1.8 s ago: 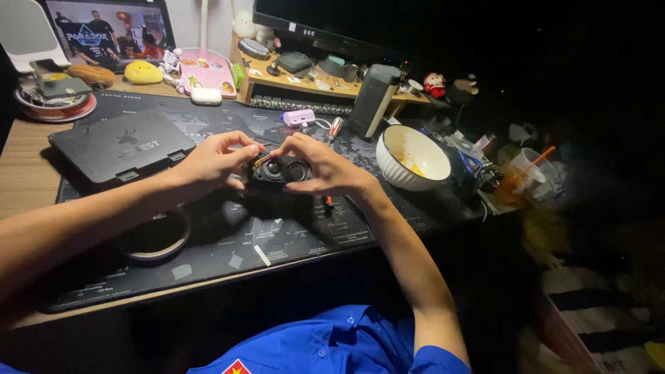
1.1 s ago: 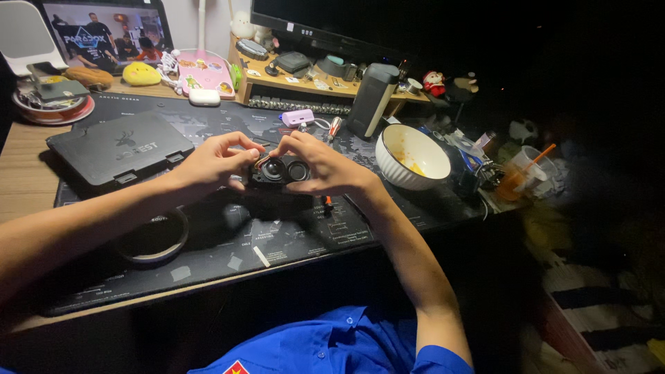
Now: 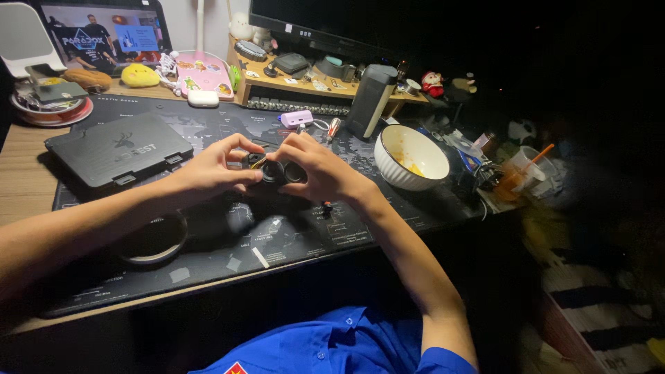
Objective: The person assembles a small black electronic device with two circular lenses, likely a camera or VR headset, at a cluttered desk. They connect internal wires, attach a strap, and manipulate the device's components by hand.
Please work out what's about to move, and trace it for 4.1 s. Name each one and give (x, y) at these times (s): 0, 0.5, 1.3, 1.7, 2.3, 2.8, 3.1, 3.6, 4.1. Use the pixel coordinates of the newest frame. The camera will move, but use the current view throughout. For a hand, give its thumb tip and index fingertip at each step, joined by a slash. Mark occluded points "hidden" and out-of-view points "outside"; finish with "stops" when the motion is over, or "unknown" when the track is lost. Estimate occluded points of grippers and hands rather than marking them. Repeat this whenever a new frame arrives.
small black speaker device: (276, 171) (280, 168) (290, 171) (292, 172) (286, 186) (283, 173) (281, 157) (284, 160) (284, 162)
left hand: (262, 177)/(260, 152) (261, 162)/(263, 150) (265, 179)/(278, 146) (263, 177)/(273, 153) (272, 208)/(284, 173) (267, 177)/(278, 154) (263, 164)/(273, 141) (262, 165)/(275, 145) (259, 157)/(272, 141)
right hand: (280, 193)/(272, 162) (279, 191)/(284, 142) (294, 183)/(306, 149) (293, 183)/(306, 150) (290, 203)/(304, 171) (284, 187)/(300, 165) (282, 185)/(302, 154) (302, 172)/(293, 169) (305, 187)/(294, 192)

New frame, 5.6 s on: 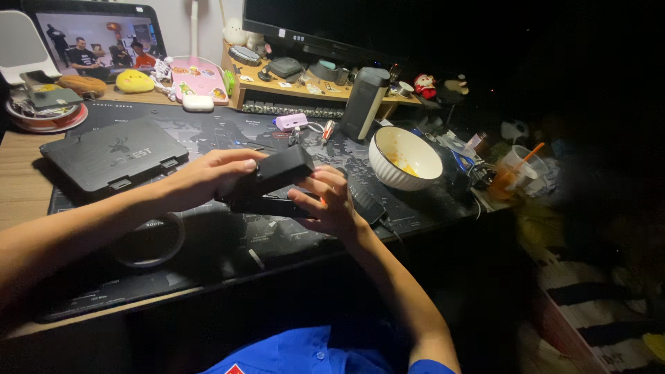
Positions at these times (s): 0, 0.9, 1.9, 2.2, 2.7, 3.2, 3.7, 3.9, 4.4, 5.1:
small black speaker device: (272, 181) (270, 181) (267, 186) (265, 195) (250, 190) (259, 177) (260, 175) (260, 175) (259, 178) (260, 185)
left hand: (254, 165)/(273, 161) (253, 175)/(275, 168) (244, 170)/(265, 172) (236, 171)/(262, 167) (269, 165)/(275, 191) (249, 134)/(257, 161) (246, 174)/(244, 164) (231, 174)/(241, 163) (220, 182)/(242, 163) (221, 182)/(240, 167)
right hand: (290, 216)/(285, 194) (287, 204)/(283, 188) (289, 239)/(286, 230) (290, 257)/(273, 229) (248, 174)/(255, 115) (274, 135)/(280, 127) (277, 138)/(285, 131) (277, 151)/(289, 128) (263, 170)/(270, 170) (264, 175)/(264, 167)

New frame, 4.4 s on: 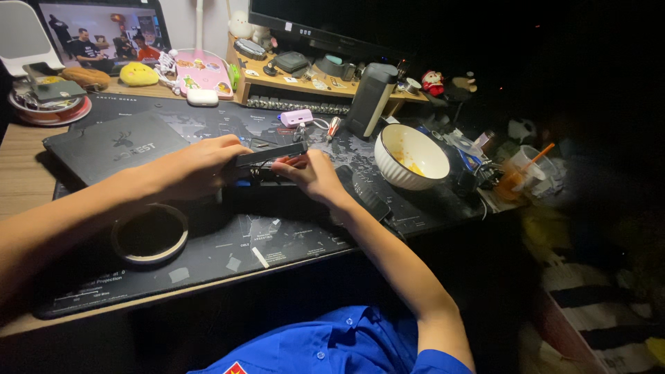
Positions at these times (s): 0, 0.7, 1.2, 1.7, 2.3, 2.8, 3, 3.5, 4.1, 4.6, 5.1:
small black speaker device: (265, 175) (265, 181) (268, 179) (270, 178) (270, 173) stops
left hand: (226, 178)/(248, 159) (226, 177)/(246, 163) (251, 167)/(254, 161) (246, 171)/(246, 162) (252, 173)/(243, 162) (270, 204)/(240, 183) (264, 221)/(263, 204) (266, 199)/(266, 189) (271, 202)/(267, 198) (275, 193)/(272, 192) (293, 205)/(285, 196)
right hand: (269, 166)/(276, 166) (270, 171)/(270, 163) (273, 174)/(272, 164) (279, 174)/(277, 158) (286, 176)/(280, 147) (290, 168)/(291, 135) (289, 164)/(286, 136) (296, 209)/(305, 162) (294, 209)/(302, 168) (294, 209)/(302, 171) (291, 210)/(301, 174)

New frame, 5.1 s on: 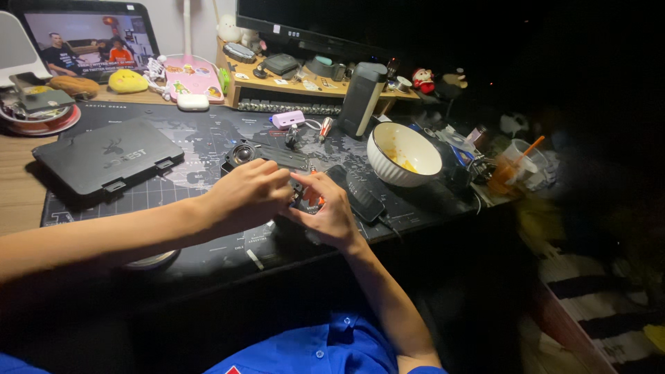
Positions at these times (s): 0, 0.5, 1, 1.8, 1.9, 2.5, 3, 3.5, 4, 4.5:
left hand: (285, 205)/(277, 197) (285, 196)/(280, 191) (290, 200)/(287, 190) (284, 201)/(286, 189) (284, 202)/(288, 188) (281, 198)/(277, 190) (280, 196)/(275, 189) (276, 202)/(282, 177) (257, 200)/(275, 164) (254, 182)/(267, 150)
right hand: (283, 211)/(292, 174) (281, 211)/(291, 182) (278, 214)/(294, 192) (281, 213)/(292, 186) (278, 213)/(291, 183) (286, 209)/(295, 174) (289, 209)/(294, 172) (290, 208)/(293, 171) (295, 197)/(300, 162) (300, 191)/(305, 157)

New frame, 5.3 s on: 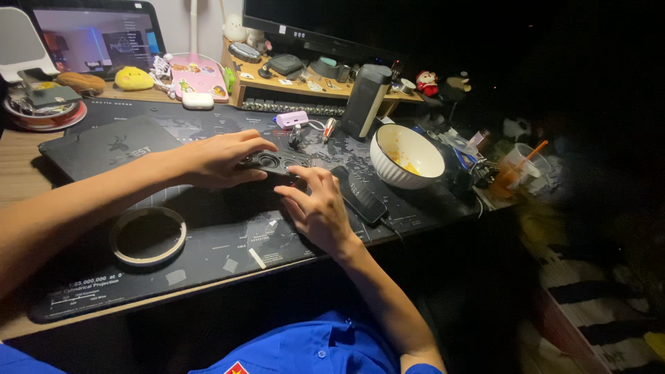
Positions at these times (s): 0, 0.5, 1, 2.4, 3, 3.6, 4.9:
right hand: (285, 199)/(277, 191) (277, 196)/(275, 189) (275, 196)/(275, 189) (274, 199)/(272, 191) (278, 202)/(274, 188) (354, 191)/(351, 180) (375, 175)/(367, 157)

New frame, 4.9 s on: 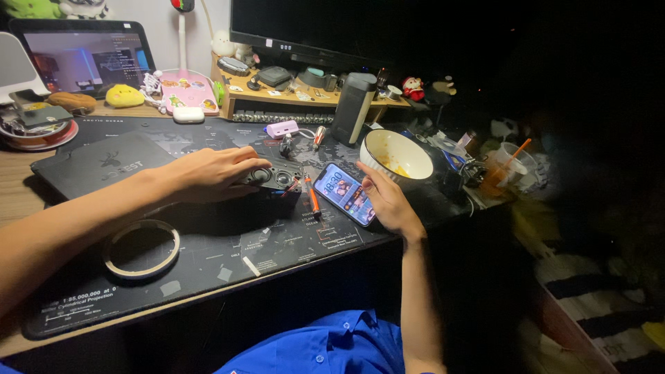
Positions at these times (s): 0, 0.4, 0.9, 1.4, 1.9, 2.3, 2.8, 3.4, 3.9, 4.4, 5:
black smartphone: (346, 194) (342, 197) (366, 210) stops
left hand: (251, 189)/(265, 165) (252, 187)/(265, 161) (259, 187)/(268, 155) (259, 190)/(263, 164) (258, 174)/(256, 175) (253, 167)/(251, 175) (257, 166)/(248, 177) (248, 155)/(239, 171) (260, 177)/(257, 165) (264, 181)/(263, 169) (262, 182)/(264, 171)
right hand: (364, 180)/(357, 163) (351, 187)/(352, 173) (294, 185)/(291, 167) (292, 185)/(289, 181) (303, 194)/(298, 189) (298, 197)/(291, 191) (297, 192)/(295, 193) (290, 183)/(293, 183) (292, 177)/(287, 180) (287, 176)/(283, 178) (289, 180)/(289, 177)

